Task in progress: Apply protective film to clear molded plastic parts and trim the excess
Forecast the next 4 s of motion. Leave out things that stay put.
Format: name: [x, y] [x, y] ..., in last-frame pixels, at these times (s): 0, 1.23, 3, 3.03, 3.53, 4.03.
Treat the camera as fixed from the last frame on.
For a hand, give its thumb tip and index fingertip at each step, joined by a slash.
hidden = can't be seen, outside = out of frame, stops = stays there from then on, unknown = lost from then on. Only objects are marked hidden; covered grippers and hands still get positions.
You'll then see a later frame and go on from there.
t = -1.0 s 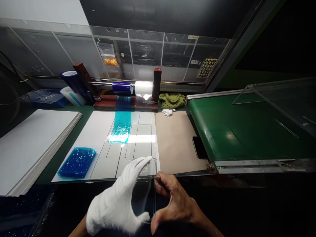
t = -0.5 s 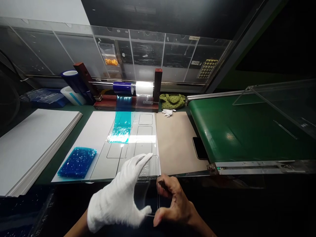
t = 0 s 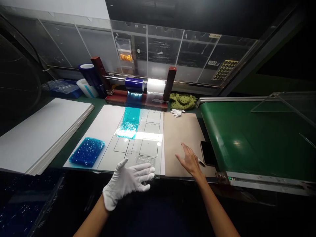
clear rounded plastic plate: [140, 176] [146, 147] stops
plastic plate with blue film: [128, 130] [128, 130] hidden hidden hidden [121, 136]
left hand: [130, 159]/[151, 164] [123, 182]/[143, 184] unknown
right hand: [177, 155]/[180, 145] [148, 152]/[147, 137] unknown

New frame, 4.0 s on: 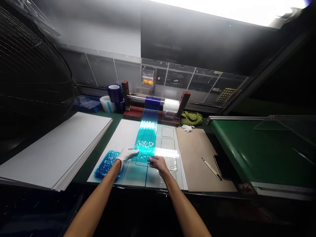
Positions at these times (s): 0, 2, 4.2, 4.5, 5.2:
slim metal trimming knife: [211, 169] [171, 172] [197, 189] [194, 191] [149, 170]
clear rounded plastic plate: [167, 180] [167, 180] [145, 148] [145, 149] [144, 160]
blue protective film strip: [148, 134] [147, 142] stops
plastic plate with blue film: [145, 149] hidden [138, 194] stops
right hand: [147, 158]/[150, 160] [173, 170]/[172, 171] [197, 186]/[193, 186] [194, 189]/[191, 188] [138, 169]/[135, 170]

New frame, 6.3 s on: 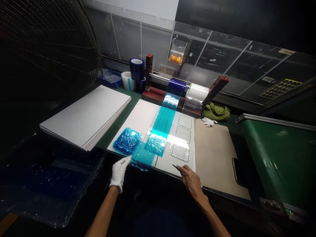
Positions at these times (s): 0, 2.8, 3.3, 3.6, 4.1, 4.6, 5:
slim metal trimming knife: [179, 169] [216, 172] stops
right hand: [183, 171]/[176, 166] outside/[305, 112] unknown

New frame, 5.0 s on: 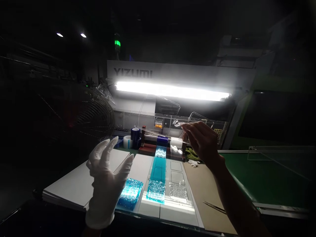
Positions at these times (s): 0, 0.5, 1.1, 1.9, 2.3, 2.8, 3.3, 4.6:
clear rounded plastic plate: [159, 116] [156, 116] [163, 110] [55, 137] [44, 150] [130, 142] [161, 173] [174, 186]
small clear plastic sprue: [178, 124] [176, 127] [182, 128] [116, 139] [111, 146] [155, 146] [176, 176] [185, 189]
left hand: [133, 156]/[119, 140] [127, 156]/[112, 139] [130, 159]/[117, 141] unknown
right hand: [184, 130]/[181, 129] [183, 134]/[179, 132] [188, 134]/[184, 133] [131, 148]/[122, 145] [128, 155]/[120, 153] [165, 152]/[159, 151] [182, 182]/[179, 177] [210, 217]/[199, 169]

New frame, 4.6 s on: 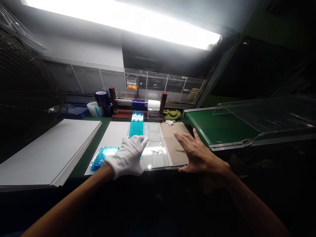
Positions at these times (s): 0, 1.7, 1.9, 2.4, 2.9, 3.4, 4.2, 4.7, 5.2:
slim metal trimming knife: [181, 151] [181, 151] [181, 151] [179, 145] [180, 150] [181, 150] [188, 142] [188, 142] hidden
clear rounded plastic plate: [145, 153] [161, 150] [163, 148] [171, 146] [177, 148] [178, 148] [162, 148] [165, 147] [155, 134]
left hand: [143, 170]/[149, 142] [168, 152]/[156, 146] [169, 150]/[158, 143] [174, 155]/[167, 135] [179, 159]/[173, 136] [182, 158]/[175, 136] [159, 138]/[165, 143] [154, 138]/[166, 142] [149, 155]/[160, 155]

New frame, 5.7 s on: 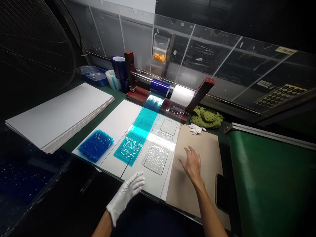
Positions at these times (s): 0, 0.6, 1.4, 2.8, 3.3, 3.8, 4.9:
slim metal trimming knife: hidden [179, 160] [167, 150] [172, 174] [162, 159] [157, 157] [130, 133]
clear rounded plastic plate: [156, 159] [156, 159] [156, 159] hidden [140, 126] [141, 131] [139, 131]
left hand: [135, 173]/[144, 172] [147, 151]/[147, 151] [144, 149]/[146, 148] unknown
right hand: [181, 158]/[184, 149] [183, 165]/[181, 164] [176, 153]/[174, 157] [174, 181]/[175, 184] [164, 165]/[165, 166] [158, 163]/[159, 164] [137, 137]/[134, 139]

